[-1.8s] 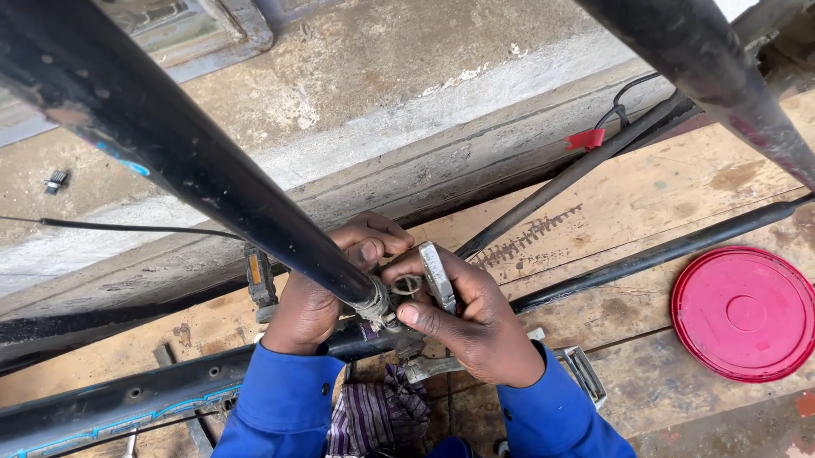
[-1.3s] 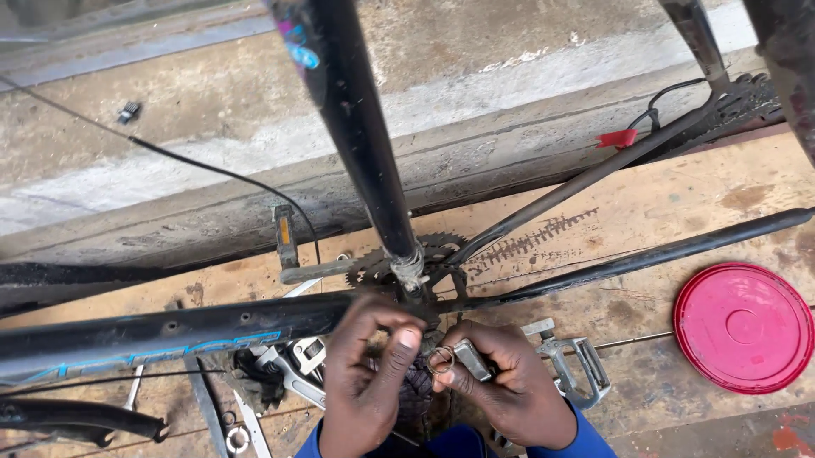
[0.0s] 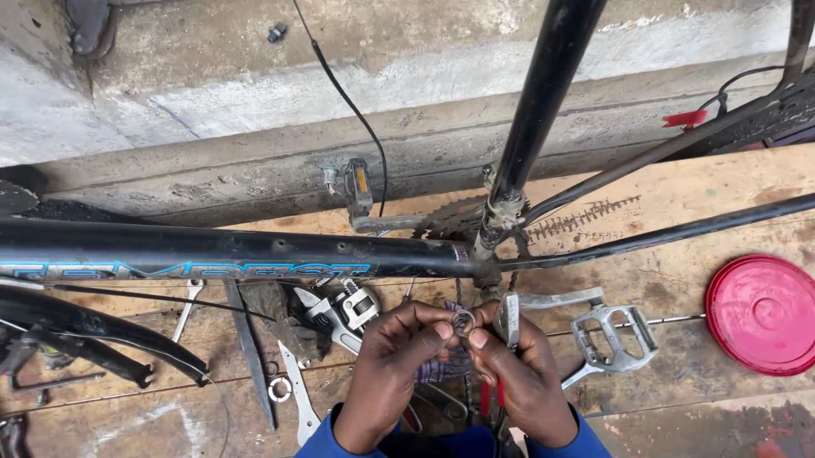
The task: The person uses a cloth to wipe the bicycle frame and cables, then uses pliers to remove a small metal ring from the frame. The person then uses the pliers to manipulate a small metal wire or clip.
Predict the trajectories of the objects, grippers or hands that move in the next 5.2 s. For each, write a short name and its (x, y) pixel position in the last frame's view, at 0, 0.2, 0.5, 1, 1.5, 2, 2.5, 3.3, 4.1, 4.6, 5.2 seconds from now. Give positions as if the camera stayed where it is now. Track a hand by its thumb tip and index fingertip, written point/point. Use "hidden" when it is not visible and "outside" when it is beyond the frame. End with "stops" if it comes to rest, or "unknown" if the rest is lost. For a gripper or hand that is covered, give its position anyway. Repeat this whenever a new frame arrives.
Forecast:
red-handled pliers: (503, 356) (484, 362) (516, 371) (532, 363) (526, 334) (547, 329) (578, 222) (531, 276) (520, 323) (472, 345) (501, 354)
small coiled metal wire ring: (462, 322) (452, 325) (478, 330) (504, 330) (493, 314) (486, 309) (485, 308) (483, 305) (488, 326) (465, 307) (484, 327)
left hand: (445, 323)/(457, 322) (441, 331)/(445, 343) (467, 333)/(464, 353) (507, 340)/(507, 355) (488, 317)/(490, 327) (476, 304)/(481, 315) (477, 313)/(477, 325) (481, 306)/(476, 278) (481, 327)/(483, 339) (455, 319)/(469, 314) (479, 330)/(486, 332)
right hand: (476, 331)/(470, 341) (463, 332)/(455, 346) (485, 348)/(477, 345) (504, 333)/(507, 344) (496, 320)/(500, 337) (515, 308)/(508, 309) (550, 220)/(551, 200) (494, 292)/(502, 293) (499, 319)/(498, 307) (443, 337)/(448, 328) (492, 318)/(486, 318)

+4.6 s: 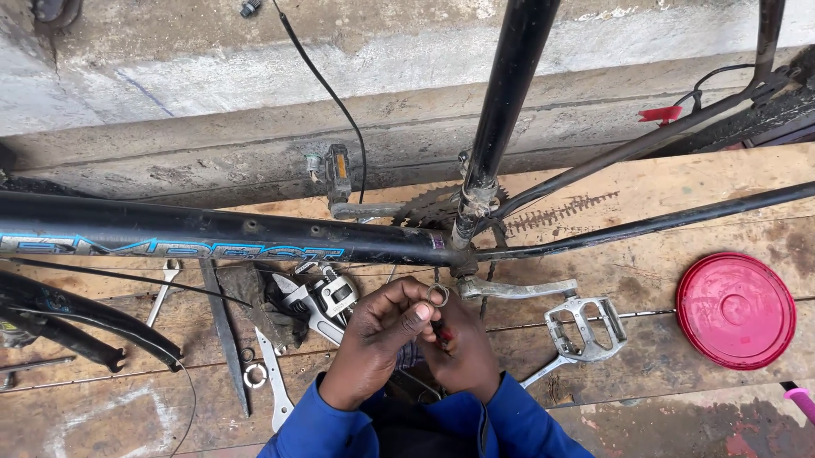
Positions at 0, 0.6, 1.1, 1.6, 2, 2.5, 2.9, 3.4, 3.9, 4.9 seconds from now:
red-handled pliers: (443, 333) (466, 340) stops
small coiled metal wire ring: (437, 295) (454, 315) (455, 300) (453, 311) (457, 321) (453, 307) (457, 312) (458, 316) (449, 307) (457, 304)
left hand: (426, 307)/(441, 302) (448, 317)/(455, 320) (448, 304)/(439, 317) (447, 311)/(456, 320) (440, 315)/(439, 322) (443, 308)/(456, 318) (446, 314)/(459, 321) (458, 319)/(452, 330) (448, 312)/(431, 317) (447, 306)/(467, 319)
right hand: (418, 326)/(422, 317) (462, 307)/(457, 306) (462, 300)/(460, 299) (461, 304)/(459, 304) (469, 301)/(465, 312) (467, 298)/(456, 302) (467, 301)/(461, 316) (464, 300)/(466, 319) (458, 302)/(462, 318) (467, 304)/(462, 302)

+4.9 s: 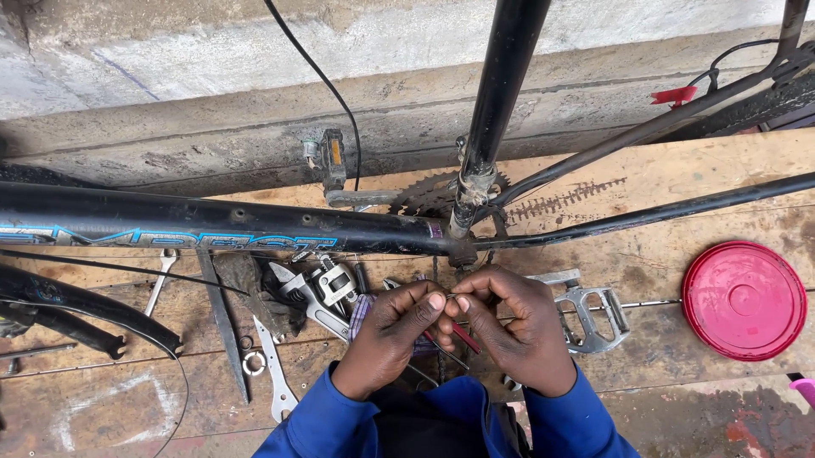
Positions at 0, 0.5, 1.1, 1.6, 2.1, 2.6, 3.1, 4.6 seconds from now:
small coiled metal wire ring: (451, 298) (469, 291) (475, 302) (466, 299) (459, 305) (460, 308) (450, 313) (461, 298)
left hand: (440, 299)/(461, 312) (461, 295)/(475, 303) (464, 298)/(473, 298) (454, 293)/(468, 284) (450, 301)/(452, 298) (453, 318)/(450, 319) (451, 317)/(455, 326) (453, 302)/(459, 304)
right hand: (461, 297)/(456, 295) (482, 287)/(484, 287) (484, 305)/(488, 297) (467, 304)/(474, 306) (467, 305)/(475, 306) (469, 304)/(471, 305) (463, 303)/(457, 311) (461, 296)/(467, 301)

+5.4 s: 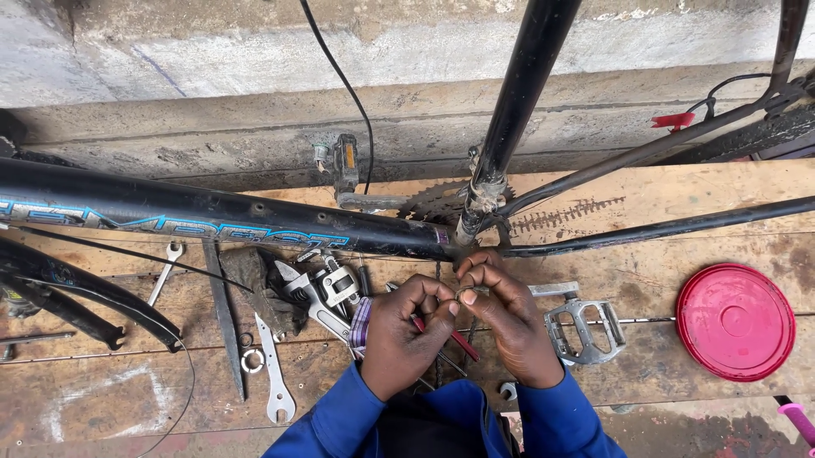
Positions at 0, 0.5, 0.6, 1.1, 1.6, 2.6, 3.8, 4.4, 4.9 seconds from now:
small coiled metal wire ring: (460, 299) (460, 304) (461, 303) (463, 305) (460, 305) (466, 312) (453, 320) (452, 322) hidden
left hand: (454, 303)/(452, 308) (457, 302)/(456, 313) (456, 304)/(458, 312) (460, 307)/(447, 322) (453, 307)/(456, 318) (460, 318)/(457, 328) (449, 325)/(431, 330) (453, 321)/(432, 330) (443, 324)/(431, 331)
right hand: (466, 290)/(463, 301) (467, 297)/(470, 294) (470, 298)/(472, 295) (468, 305)/(468, 303) (469, 299)/(474, 308) (470, 309)/(474, 313) (460, 314)/(463, 322) (474, 321)/(466, 320) (457, 318)/(457, 318)

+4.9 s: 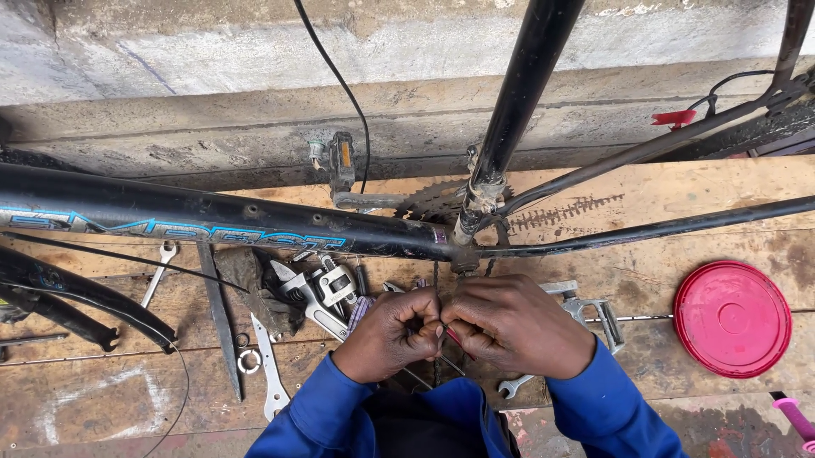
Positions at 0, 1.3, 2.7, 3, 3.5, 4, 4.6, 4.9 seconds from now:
small coiled metal wire ring: hidden hidden (427, 323) (431, 321) (431, 331) (428, 339) (429, 354) (425, 355)
left hand: (437, 329)/(425, 337) (444, 335)/(432, 338) (425, 315)/(426, 328) (426, 317)/(426, 327) (424, 330)/(423, 336) (426, 338)/(429, 347) stops
right hand: (451, 323)/(451, 323) (449, 320)/(459, 330) (440, 339)/(433, 332) (432, 341)/(441, 334) (454, 336)/(450, 332) (448, 352)/(432, 346) (439, 362)/(432, 364) (428, 403)/(422, 365)

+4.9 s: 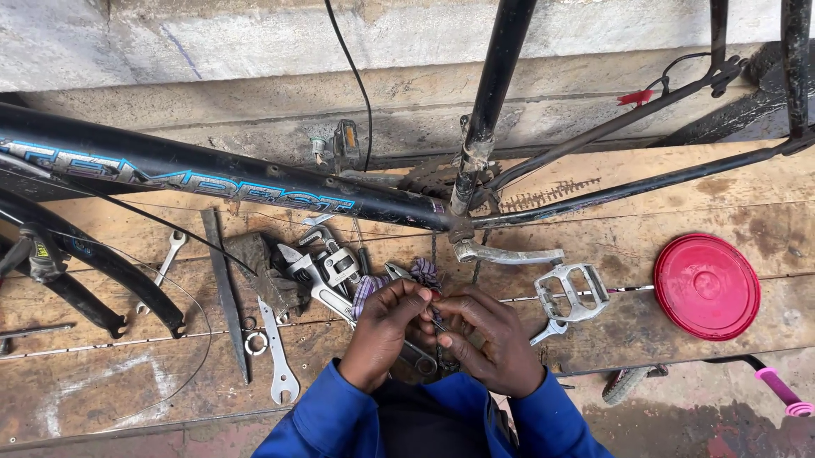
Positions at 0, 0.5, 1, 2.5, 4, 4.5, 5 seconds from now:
left hand: (428, 294)/(430, 305) (426, 296)/(432, 313) (433, 308)/(438, 321) (429, 294)/(436, 306) (419, 290)/(420, 299) (435, 300)/(436, 297) (436, 304)/(437, 303)
right hand: (439, 336)/(431, 308) (454, 315)/(470, 340) (447, 314)/(471, 343) (441, 298)/(439, 298) (434, 310)/(445, 330) (465, 298)/(465, 329) (442, 306)/(459, 320)

